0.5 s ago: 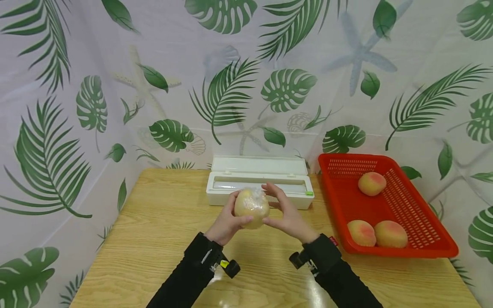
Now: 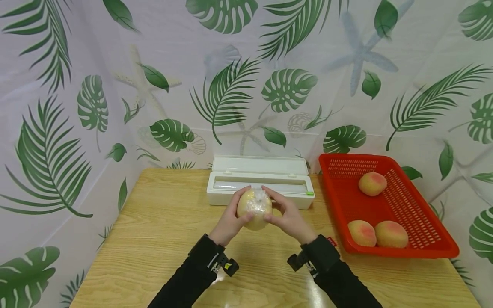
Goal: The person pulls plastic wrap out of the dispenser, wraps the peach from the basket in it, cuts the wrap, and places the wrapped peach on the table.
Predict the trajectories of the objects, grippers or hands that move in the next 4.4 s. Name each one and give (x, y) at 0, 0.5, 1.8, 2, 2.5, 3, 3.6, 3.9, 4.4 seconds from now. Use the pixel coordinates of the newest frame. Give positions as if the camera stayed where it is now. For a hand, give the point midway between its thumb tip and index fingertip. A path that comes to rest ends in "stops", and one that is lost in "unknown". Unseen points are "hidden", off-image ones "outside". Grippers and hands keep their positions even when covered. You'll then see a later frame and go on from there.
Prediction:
peach in plastic wrap: (254, 210) (254, 212) (256, 215) (256, 216) (257, 219) (260, 210) (263, 214) (265, 207) (263, 197)
left hand: (261, 194) (260, 194) (260, 194) (260, 195) (261, 198) (263, 198) (267, 200) (265, 203) (260, 194)
right hand: (268, 197) (265, 196) (264, 199) (264, 202) (265, 203) (273, 186) (274, 195) (278, 187) (282, 180)

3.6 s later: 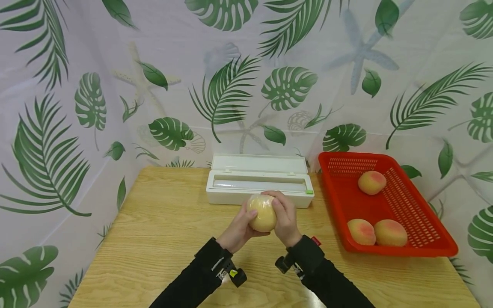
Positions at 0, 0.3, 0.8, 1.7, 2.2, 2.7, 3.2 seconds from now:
peach in plastic wrap: (263, 213) (265, 206) (263, 196) (261, 208) (261, 224) (260, 231) (260, 234)
left hand: (266, 199) (265, 202) (260, 193) (257, 204) (259, 220) (258, 226) (257, 226)
right hand: (273, 194) (278, 186) (282, 179) (277, 205) (276, 220) (275, 227) (275, 228)

